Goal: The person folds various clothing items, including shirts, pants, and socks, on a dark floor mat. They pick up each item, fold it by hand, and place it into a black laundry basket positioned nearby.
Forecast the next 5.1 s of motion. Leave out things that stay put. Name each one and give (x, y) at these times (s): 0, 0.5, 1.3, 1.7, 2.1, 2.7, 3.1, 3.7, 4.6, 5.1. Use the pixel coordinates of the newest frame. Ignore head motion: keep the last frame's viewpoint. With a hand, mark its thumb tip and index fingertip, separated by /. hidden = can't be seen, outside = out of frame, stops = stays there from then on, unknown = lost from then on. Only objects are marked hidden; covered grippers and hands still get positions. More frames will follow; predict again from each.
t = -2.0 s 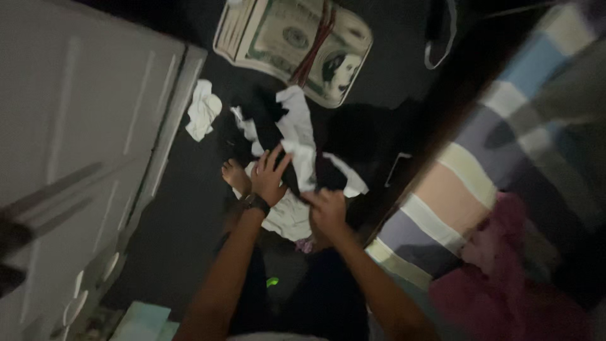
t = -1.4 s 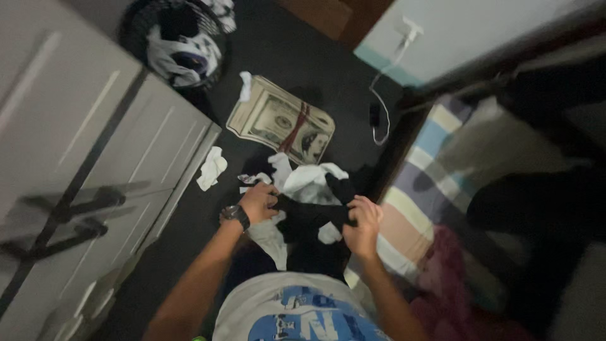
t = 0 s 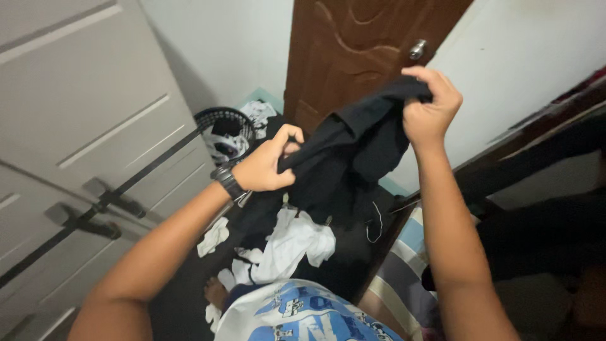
black shirt: (346, 152) (332, 120) (288, 144) (237, 112) (224, 138) stops
white collared shirt: (295, 246) (295, 246) (295, 246) (295, 246) (295, 246) (295, 246) (300, 241) (285, 240) (318, 193) (344, 157)
left hand: (293, 174)/(302, 143) (270, 96)/(263, 90) (276, 102)/(279, 89) (226, 74)/(229, 66) (261, 142)/(262, 143) (277, 241)/(278, 241) (277, 251)/(279, 249) (283, 225)/(294, 219) (327, 125)/(350, 129) (310, 40)/(315, 44)
right hand: (416, 91)/(409, 73) (451, 54)/(448, 43) (387, 155)/(376, 154) (365, 276)/(360, 271) (326, 255)/(321, 253) (303, 253)/(305, 253) (309, 231)/(312, 231) (295, 236)/(296, 231) (330, 209)/(333, 183) (434, 166)/(445, 157)

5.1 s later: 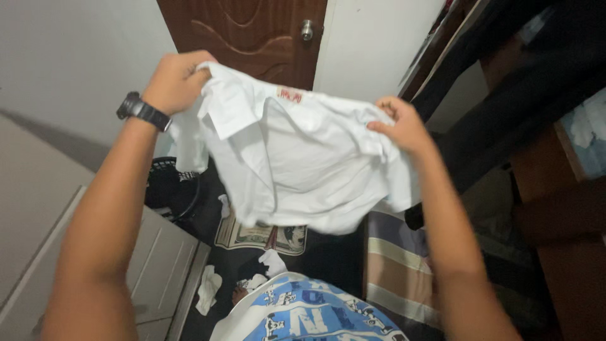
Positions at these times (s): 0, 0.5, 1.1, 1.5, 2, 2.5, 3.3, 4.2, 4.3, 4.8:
white collared shirt: (294, 156) (305, 112) (217, 143) (158, 142) (163, 200) stops
black garment: hidden hidden hidden hidden hidden (347, 302) (342, 314) (264, 187) (261, 174) (267, 124)
left hand: (209, 70)/(216, 71) (237, 47)/(244, 45) (168, 89)/(172, 76) (124, 106)/(123, 104) (241, 223)/(239, 220) (278, 266)/(279, 264) (268, 276)/(270, 271) (237, 181)/(244, 168) (241, 158)/(253, 150) (235, 106)/(236, 95)
right hand: (372, 129)/(377, 117) (374, 64)/(363, 65) (353, 187)/(347, 187) (342, 259)/(337, 260) (339, 286)/(334, 287) (331, 271)/(331, 277) (323, 277)/(331, 278) (305, 220)/(304, 230) (299, 189)/(303, 183) (277, 89)/(285, 85)

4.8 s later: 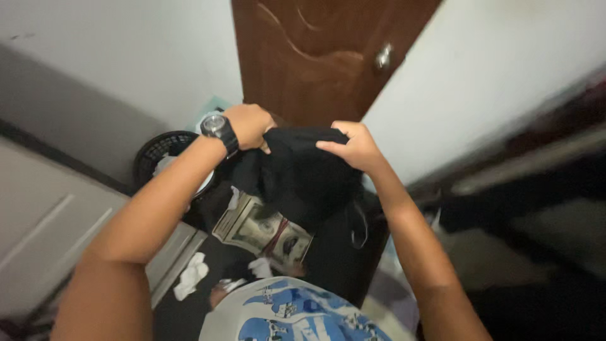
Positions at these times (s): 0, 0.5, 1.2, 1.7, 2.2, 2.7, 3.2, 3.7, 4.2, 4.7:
white collared shirt: (169, 169) (169, 169) (169, 169) (169, 169) (169, 169) (169, 169) (169, 169) (204, 188) (171, 160) (171, 160)
black garment: (298, 170) (300, 118) (289, 39) (198, 101) (198, 155) (193, 150) stops
white sock: (234, 198) (234, 198) (234, 198) (234, 198) (234, 198) (234, 198) (234, 198) (237, 193) (249, 190) (233, 137)
left hand: (267, 153)/(272, 137) (279, 65)/(270, 68) (189, 37)/(183, 2) (132, 61)/(121, 47) (169, 129)/(157, 122) (262, 191)/(256, 190) (261, 192)/(256, 199) (245, 198)/(235, 200) (248, 190)/(247, 194) (236, 133)/(232, 136)
right hand: (322, 147)/(334, 144) (390, 63)/(413, 61) outside (256, 56)/(251, 55) (206, 112)/(199, 115) (286, 133)/(288, 134) (217, 168)/(212, 170) (208, 188)/(204, 189) (232, 156)/(230, 158) (225, 119)/(226, 125)

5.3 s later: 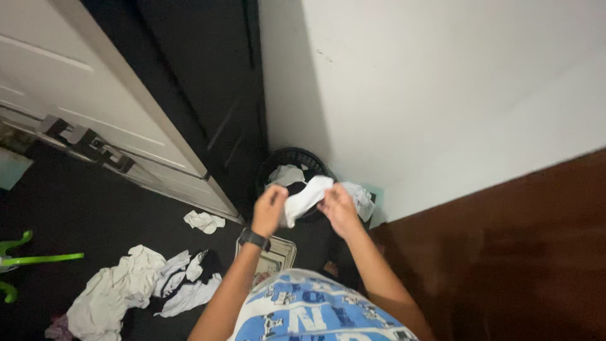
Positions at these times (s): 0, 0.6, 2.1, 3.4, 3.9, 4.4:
white sock: (306, 199) (301, 191) (287, 191) stops
white shirt with dark green print: (358, 200) (358, 200) (358, 200) (346, 206) (319, 242) (287, 204)
left hand: (283, 194)/(285, 197) (283, 182)/(282, 190) (288, 195)/(296, 202) (316, 233)/(319, 226) (299, 253)/(303, 242) (219, 216)/(218, 208)
right hand: (328, 191)/(327, 193) (312, 193)/(308, 190) (364, 220)/(354, 219) (332, 220)/(333, 220) (335, 233)/(333, 226) (360, 183)/(357, 173)

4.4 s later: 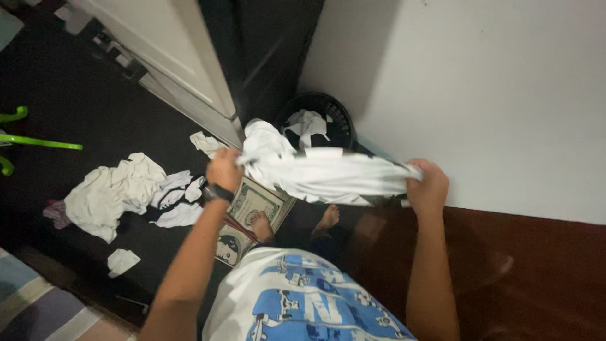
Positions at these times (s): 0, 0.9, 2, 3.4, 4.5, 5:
white shirt with dark green print: (317, 173) (242, 207) (287, 226) (312, 139) stops
left hand: (237, 164)/(239, 156) (243, 199)/(255, 200) outside outside/(121, 327) (129, 237)/(140, 231) (146, 237)/(145, 228)
right hand: (410, 178)/(411, 165) (254, 227)/(249, 208) (317, 160)/(302, 171) (187, 206)/(181, 214) (183, 185)/(188, 182) (191, 213)/(195, 210)

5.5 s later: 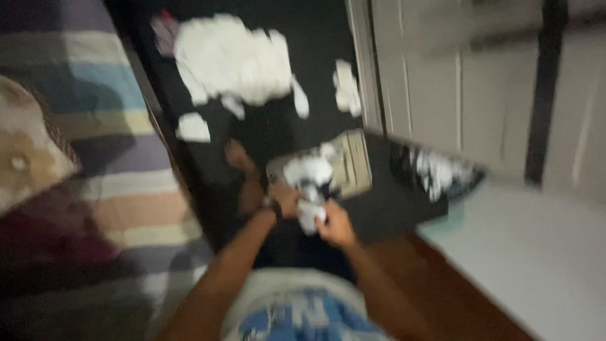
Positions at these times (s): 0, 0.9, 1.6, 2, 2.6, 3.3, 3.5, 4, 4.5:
navy and white shirt: (308, 188) (355, 230) (403, 219) (393, 175) (353, 171) (436, 201) (469, 194) (460, 182) (460, 182)
left hand: (302, 212)/(305, 201) (353, 271)/(351, 259) outside outside (396, 279)/(395, 254) (394, 263)/(396, 236) (384, 257)/(384, 228) (268, 240)/(274, 210) (205, 178)/(216, 164)
right hand: (315, 222)/(317, 214) (408, 256)/(414, 243) outside (433, 261)/(493, 220) (408, 245)/(404, 225) (521, 246)/(518, 237) (543, 248)/(543, 237) (428, 209)/(404, 199) (333, 136)/(322, 135)

